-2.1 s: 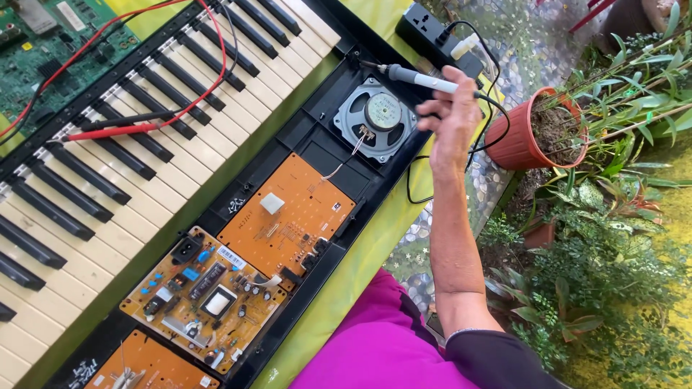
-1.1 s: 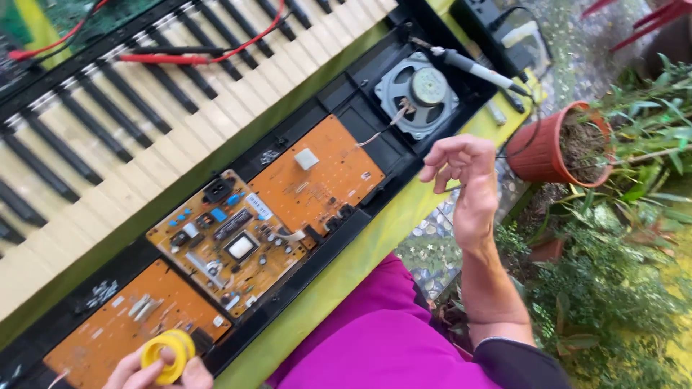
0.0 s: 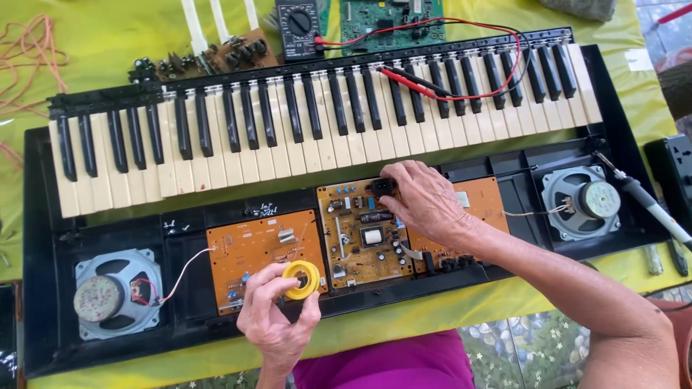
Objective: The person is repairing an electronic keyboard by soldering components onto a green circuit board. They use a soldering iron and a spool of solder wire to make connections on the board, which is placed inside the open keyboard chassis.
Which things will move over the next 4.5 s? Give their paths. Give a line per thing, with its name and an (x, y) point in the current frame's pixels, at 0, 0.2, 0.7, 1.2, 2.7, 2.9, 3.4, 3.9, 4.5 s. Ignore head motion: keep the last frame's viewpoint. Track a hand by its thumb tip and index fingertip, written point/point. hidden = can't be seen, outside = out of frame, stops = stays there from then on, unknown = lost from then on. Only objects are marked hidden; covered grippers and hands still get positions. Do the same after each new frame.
yellow spool of solder wire: (301, 279) (300, 281) (300, 279) (299, 280) (285, 288) stops
green and tan power circuit board: (365, 232) (364, 234) (364, 232) (361, 234) (398, 235) (390, 239) (369, 245) (358, 233) (365, 240)
left hand: (311, 287)/(293, 279) (312, 287)/(293, 280) (310, 288)/(292, 280) (308, 285)/(291, 280) (299, 291)/(277, 289) stops
right hand: (383, 200)/(387, 174) (383, 199)/(387, 177) (385, 196)/(387, 171) (384, 200)/(380, 178) (376, 193)/(393, 179) (367, 183)/(393, 177) (332, 179)/(336, 188) (311, 207)/(320, 185) (301, 213)/(319, 186)

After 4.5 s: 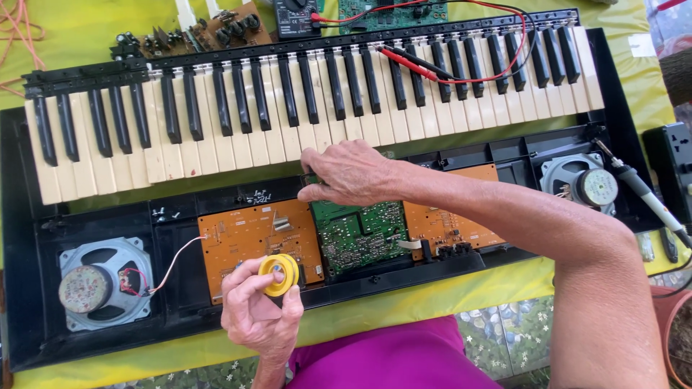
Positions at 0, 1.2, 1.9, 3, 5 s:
grey and white soldering iron: (644, 192) (644, 192) (644, 192) (645, 199) outside
yellow spool of solder wire: (279, 274) (285, 271) (290, 271) (304, 253) hidden
left hand: (293, 278)/(271, 276) (299, 276)/(278, 273) (301, 275)/(282, 272) (316, 264)/(302, 249) unknown
right hand: (297, 198)/(316, 170) (328, 200)/(329, 169) (359, 227)/(353, 207) (669, 236)/(680, 229) (670, 104)/(658, 124)

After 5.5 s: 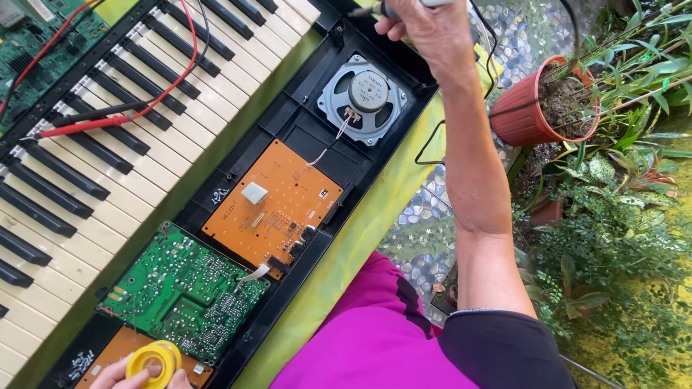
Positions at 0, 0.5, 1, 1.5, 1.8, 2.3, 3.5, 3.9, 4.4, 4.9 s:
grey and white soldering iron: (416, 3) (291, 172) (156, 222) (133, 247) (134, 248) (133, 262) (127, 269) (126, 275) stops
yellow spool of solder wire: hidden (151, 368) (155, 361) (127, 337) (100, 343) (129, 327) (128, 324) (122, 330) (120, 333) (117, 337)
right hand: outside (214, 221)/(191, 190) (142, 254)/(123, 230) (139, 260)/(127, 230) (146, 253)/(140, 229) (143, 262)/(139, 242) (142, 265)/(137, 247) (141, 271)/(134, 254) (146, 268)/(137, 253) (145, 272)/(133, 257)

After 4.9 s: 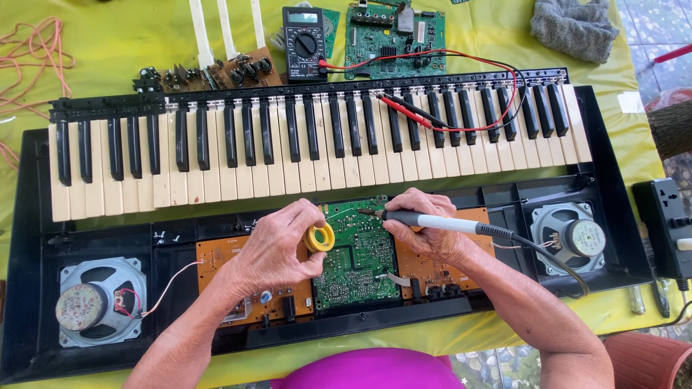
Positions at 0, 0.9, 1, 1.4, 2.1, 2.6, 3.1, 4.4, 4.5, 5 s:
grey and white soldering iron: (432, 221) (433, 225) (433, 225) (430, 228) (449, 221) stops
yellow spool of solder wire: (319, 237) (319, 239) (319, 239) (313, 238) (336, 240) (341, 241) (343, 241) (353, 246) stops
left hand: (316, 252)/(321, 228) (316, 257)/(321, 232) (316, 256)/(320, 233) (310, 257)/(315, 230) (339, 256)/(340, 228) (344, 256)/(347, 232) (345, 255)/(345, 232) (352, 258)/(353, 238) stops
right hand: (385, 219)/(386, 204) (386, 222)/(388, 212) (386, 222)/(388, 210) (382, 228)/(383, 214) (400, 218)/(403, 208) (403, 217)/(403, 210) (406, 216)/(406, 208) (409, 213)/(412, 209) stops

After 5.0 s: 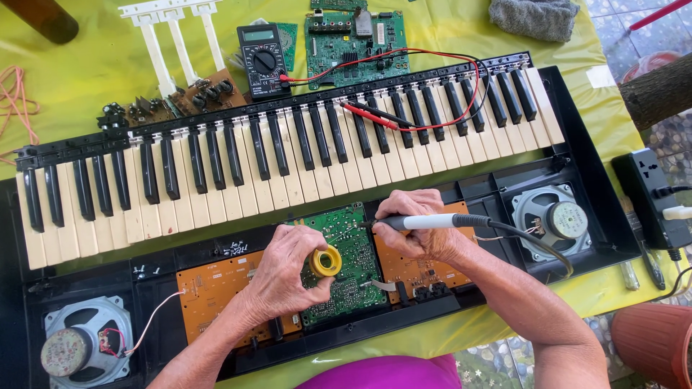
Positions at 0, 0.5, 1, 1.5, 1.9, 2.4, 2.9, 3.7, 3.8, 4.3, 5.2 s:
grey and white soldering iron: (418, 221) (420, 221) (421, 221) (416, 224) (417, 225) (421, 225) (417, 229) (414, 230) stops
yellow spool of solder wire: (325, 260) (329, 259) (330, 260) (331, 262) (331, 263) (326, 261) (323, 261) (315, 263) (314, 263) (312, 263) (307, 264)
left hand: (328, 272)/(324, 251) (334, 272)/(329, 250) (333, 270)/(329, 253) (333, 274)/(331, 251) (334, 277)/(331, 251) (329, 273)/(325, 250) (327, 273)/(324, 250) (317, 277)/(317, 253) (316, 277)/(316, 254) (313, 277)/(314, 254) (308, 280)/(310, 254)
right hand: (375, 222)/(379, 218) (378, 220)/(382, 216) (379, 222)/(383, 218) (379, 225)/(385, 222) (377, 225)/(385, 222) (381, 224)/(387, 220) (374, 228)/(379, 221) (369, 230)/(371, 226) (370, 229)/(371, 226) (366, 231)/(368, 227) (366, 234)/(363, 225)

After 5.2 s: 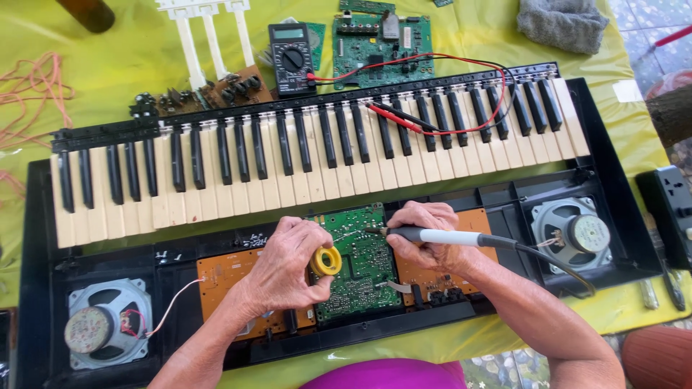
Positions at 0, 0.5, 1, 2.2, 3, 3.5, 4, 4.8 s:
grey and white soldering iron: (435, 236) (434, 238) (436, 231) (433, 249) (422, 254) (426, 276) (421, 279) (415, 279)
yellow spool of solder wire: (327, 259) (324, 262) (320, 260) (324, 269) (340, 279) (337, 280) stops
left hand: (326, 276)/(330, 250) (324, 276)/(323, 258) (321, 275)/(319, 261) (329, 285)/(321, 282) (348, 289)/(338, 289) (344, 289)/(334, 290) (342, 294)/(333, 283) (342, 294)/(332, 284)
right hand: (389, 233)/(386, 224) (387, 239)/(386, 224) (393, 229)/(397, 223) (385, 244)/(386, 234) (376, 249)/(375, 238) (380, 262)/(382, 252) (373, 265)/(378, 256) (371, 265)/(376, 255)

